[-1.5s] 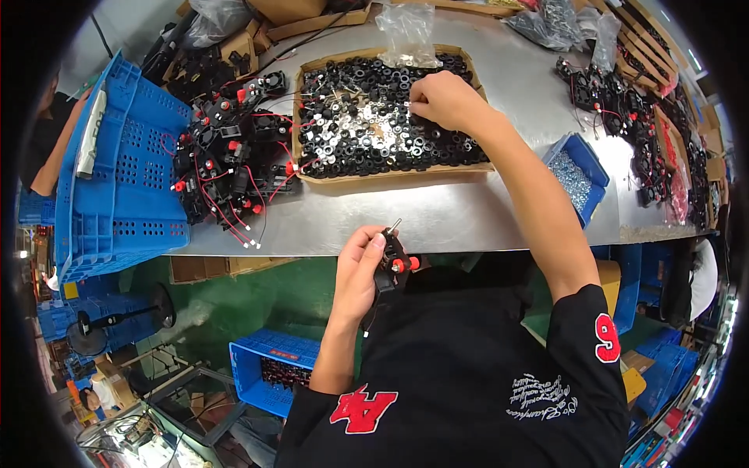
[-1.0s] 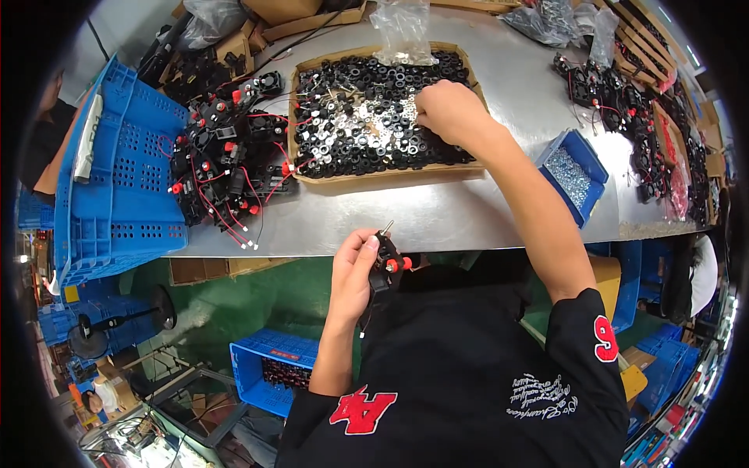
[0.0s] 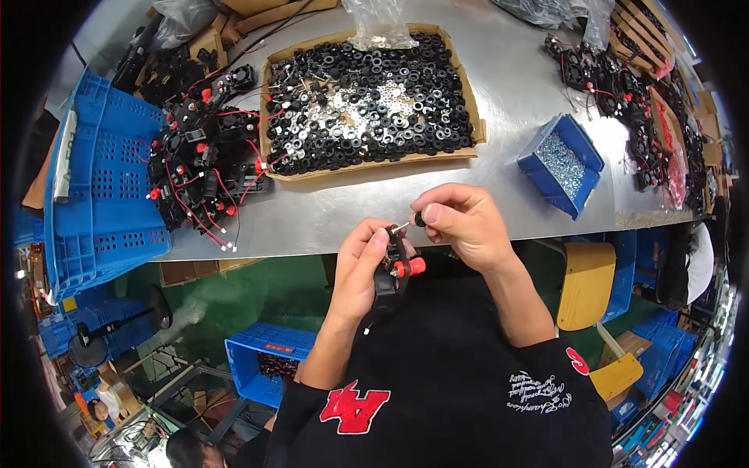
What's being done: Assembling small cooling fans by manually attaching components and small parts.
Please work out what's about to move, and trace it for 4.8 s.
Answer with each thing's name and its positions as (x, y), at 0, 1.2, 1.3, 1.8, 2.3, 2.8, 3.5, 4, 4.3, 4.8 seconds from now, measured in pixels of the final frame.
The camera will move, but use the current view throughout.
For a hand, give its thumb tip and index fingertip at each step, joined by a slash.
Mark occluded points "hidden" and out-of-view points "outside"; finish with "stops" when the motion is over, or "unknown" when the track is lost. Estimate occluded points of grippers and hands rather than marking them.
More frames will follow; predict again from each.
black fan assembly with red fitting and wire: (392, 273) (422, 240) (423, 239) (421, 244) (426, 239) (420, 236) (410, 225) (403, 224) (390, 223) (374, 228)
long silver screw: (400, 227) (461, 231) (457, 236) (445, 236) (433, 236) (429, 234) (417, 218) (414, 226) (401, 225) (384, 226)
small black wheel: (420, 219) (459, 233) (456, 238) hidden hidden hidden hidden hidden hidden hidden
left hand: (382, 230)/(399, 232) (429, 268)/(427, 212) (430, 266)/(428, 215) (429, 259)/(429, 224) (431, 254)/(430, 227) (428, 254)/(431, 232) (424, 249)/(423, 231) (423, 243)/(414, 219) (413, 241)/(398, 215) (398, 240)/(384, 215)
right hand: (421, 212)/(412, 207) (467, 236)/(458, 207) (465, 238)/(457, 210) (446, 241)/(439, 226) (450, 236)/(440, 221) (444, 241)/(439, 226) (421, 265)/(433, 226) (408, 267)/(430, 230) (436, 224)/(435, 205) (401, 117)/(405, 113)

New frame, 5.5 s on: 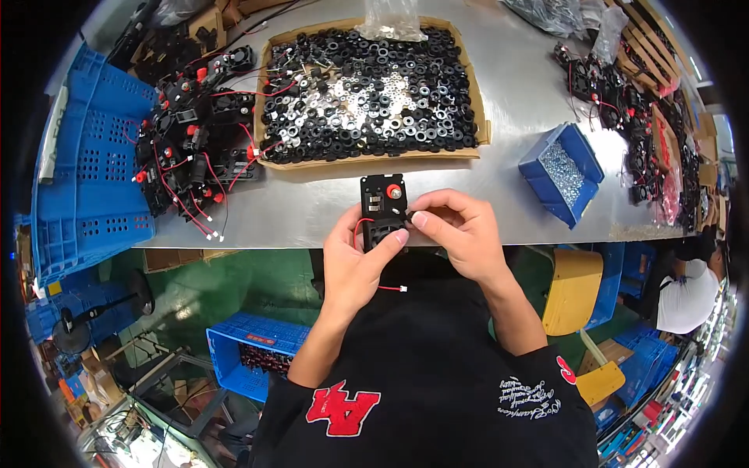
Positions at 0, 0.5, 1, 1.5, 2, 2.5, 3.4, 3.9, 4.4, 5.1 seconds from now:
black fan assembly with red fitting and wire: (384, 213) (392, 217) (379, 222) (364, 224) (379, 215) (381, 218) (368, 221) (361, 225) (368, 216) (376, 218)
long silver screw: (396, 211) (392, 215) (389, 220) (375, 220) (392, 217) (387, 218) (378, 220) (372, 225) (381, 216) (389, 212)
small black ring: (411, 216) (407, 218) (389, 220) (375, 220) (391, 217) hidden hidden hidden hidden hidden
silver washer: hidden hidden hidden hidden (402, 218) (395, 219) (378, 220) (372, 225) (380, 215) hidden
left hand: (406, 233)/(393, 205) (414, 235)/(395, 203) (398, 238)/(388, 214) (384, 239)/(373, 213) (401, 234)/(387, 209) (402, 237)/(384, 209) (387, 237)/(378, 214) (382, 241)/(372, 217) (388, 235)/(372, 210) (394, 228)/(364, 198)
right hand: (421, 219)/(414, 205) (419, 219)/(414, 207) (408, 101)/(410, 96) (421, 91)/(422, 81) (412, 220)/(406, 211) (404, 220)/(403, 214) (405, 92)/(404, 86) (402, 94)/(410, 87) (406, 209)/(400, 198) (407, 214)/(406, 204)

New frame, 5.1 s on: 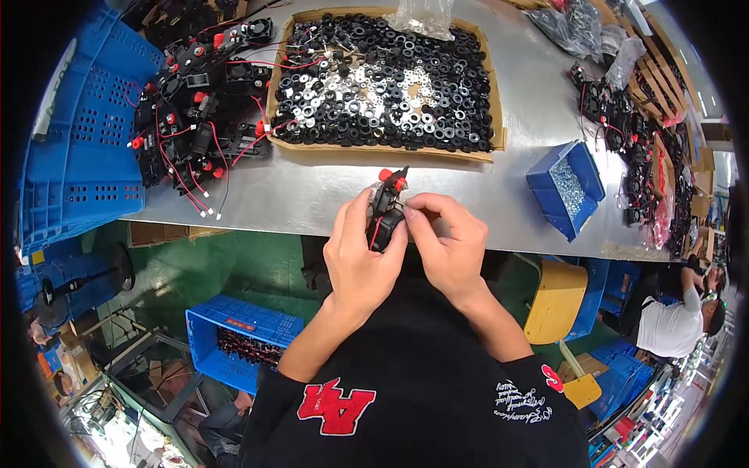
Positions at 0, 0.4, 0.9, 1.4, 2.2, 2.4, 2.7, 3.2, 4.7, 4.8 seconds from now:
black fan assembly with red fitting and wire: (385, 209) (380, 200) (326, 185) (349, 195) (392, 204) (400, 208) (405, 205) (404, 202) stops
long silver screw: (399, 205) (370, 193) (335, 180) (360, 191) (408, 201) hidden hidden hidden hidden hidden
silver washer: hidden hidden (335, 180) (360, 191) hidden hidden hidden hidden hidden hidden
small silver nut: (405, 207) (416, 188) hidden hidden (420, 202) (417, 199) (420, 198) (418, 192) (415, 186) hidden
left hand: (402, 222)/(375, 188) (398, 212)/(371, 179) (348, 195)/(334, 180) (373, 210)/(355, 186) (410, 217)/(384, 183) (416, 215)/(392, 181) (413, 212)/(393, 179) (412, 208)/(396, 176) (410, 205)/(397, 169) (410, 206)/(395, 170)
right hand: (417, 209)/(416, 199) (425, 194)/(423, 184) (450, 234)/(451, 229) (449, 222)/(454, 215) (431, 205)/(424, 196) (427, 204)/(424, 194) (427, 206)/(427, 191) (422, 200)/(422, 188) stops

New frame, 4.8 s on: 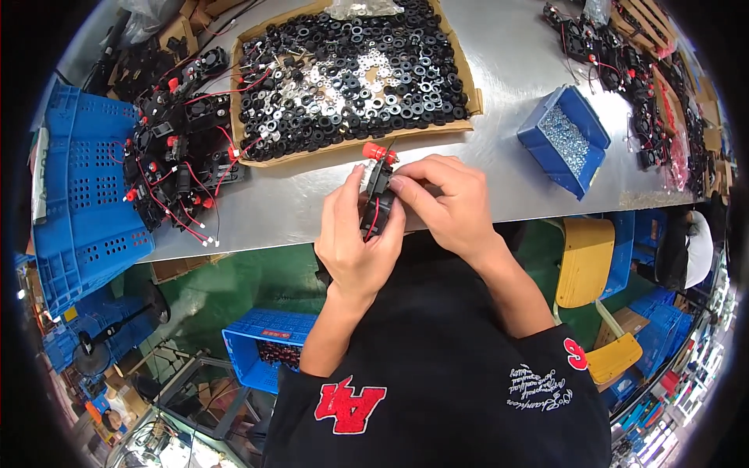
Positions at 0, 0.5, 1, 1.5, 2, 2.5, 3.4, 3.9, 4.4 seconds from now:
black fan assembly with red fitting and wire: (376, 193) (376, 192) (370, 194) (372, 191) (317, 175) (334, 214) (413, 217) (426, 186) (419, 173)
long silver screw: hidden hidden hidden hidden (326, 171) (337, 205) (427, 216) (442, 183) hidden
silver washer: hidden hidden hidden hidden (326, 171) (337, 205) (426, 215) hidden hidden
small silver nut: hidden hidden hidden hidden (386, 185) (403, 196) (436, 219) (450, 183) (437, 161)
left hand: (391, 196)/(362, 165) (391, 195)/(360, 165) (389, 197)/(356, 167) (391, 193)/(356, 164) (325, 190)/(318, 167) (343, 225)/(344, 192) (438, 235)/(407, 196) (448, 200)/(413, 159) (435, 181)/(400, 140)
right hand: (403, 184)/(403, 171) (405, 180)/(406, 174) (400, 183)/(404, 182) (400, 181)/(396, 174) (409, 191)/(412, 180) (400, 190)/(404, 180) (447, 223)/(440, 213) (457, 190)/(450, 179) (444, 172)/(446, 155)

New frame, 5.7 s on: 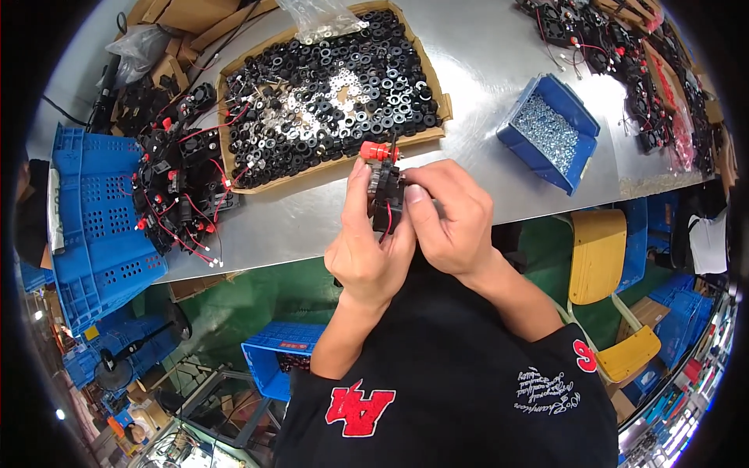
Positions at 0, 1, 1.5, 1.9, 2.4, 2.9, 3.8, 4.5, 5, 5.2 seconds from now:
black fan assembly with red fitting and wire: (385, 188) (363, 196) (361, 198) (366, 250) (342, 259) (147, 210) hidden hidden hidden hidden
black fan assembly with red fitting and wire: hidden hidden hidden hidden hidden hidden (536, 10) (599, 103) stops
black fan assembly with red fitting and wire: hidden hidden hidden hidden hidden hidden hidden (639, 63) (388, 196) (331, 231)
small black wheel: hidden hidden hidden (385, 243) (359, 253) hidden hidden hidden hidden hidden
small silver nut: (404, 181) (380, 191) (368, 196) hidden hidden hidden hidden hidden hidden hidden
left hand: (400, 191)/(361, 165) (384, 196)/(336, 173) (374, 214)/(358, 178) (330, 258)/(391, 211) (314, 272)/(361, 220) (157, 218)/(155, 205) (310, 216)/(289, 210) (333, 212)/(314, 201) (400, 231)/(391, 193) (337, 223)/(338, 208)
right hand: (418, 187)/(413, 173) (398, 197)/(392, 173) (416, 216)/(410, 198) (566, 201)/(559, 137) (520, 123)/(516, 67) (541, 34)/(539, 2) (533, 37)/(554, 32) (655, 62)/(651, 56) (427, 224)/(418, 195) (382, 266)/(363, 230)

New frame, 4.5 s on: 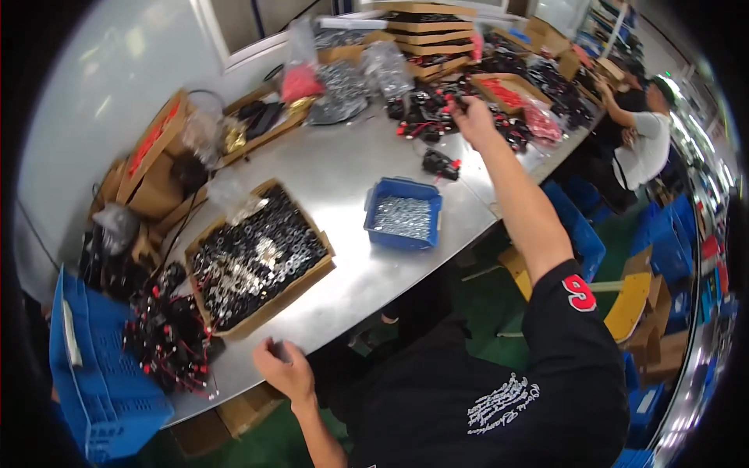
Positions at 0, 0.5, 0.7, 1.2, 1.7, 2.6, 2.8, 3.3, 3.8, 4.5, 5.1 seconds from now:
black fan assembly with red fitting and wire: (459, 108) (307, 311) (283, 347) (295, 384) (310, 385) (303, 382) (310, 380) (308, 384) (309, 383) (310, 379) (305, 374)
long silver screw: hidden hidden hidden (221, 264) (272, 333) (294, 355) (299, 350) (298, 356) (299, 355) (299, 351) (295, 346)
left hand: (287, 342)/(272, 337) (318, 327)/(311, 310) (284, 340)/(284, 332) (275, 377)/(280, 366) (279, 354)/(295, 340) (283, 361)/(293, 348) (289, 357)/(299, 345) (288, 362)/(299, 350) (290, 360)/(301, 349) (289, 356)/(301, 346) (284, 351)/(296, 344)
right hand: (469, 93)/(464, 93) (340, 320)/(321, 302) (323, 358)/(298, 335) (225, 266)/(225, 259) (275, 333)/(271, 328) (286, 226)/(289, 220) (275, 229)/(273, 219) (262, 230)/(263, 225) (264, 252)/(262, 245) (273, 235)/(270, 232) (272, 274)/(271, 267)

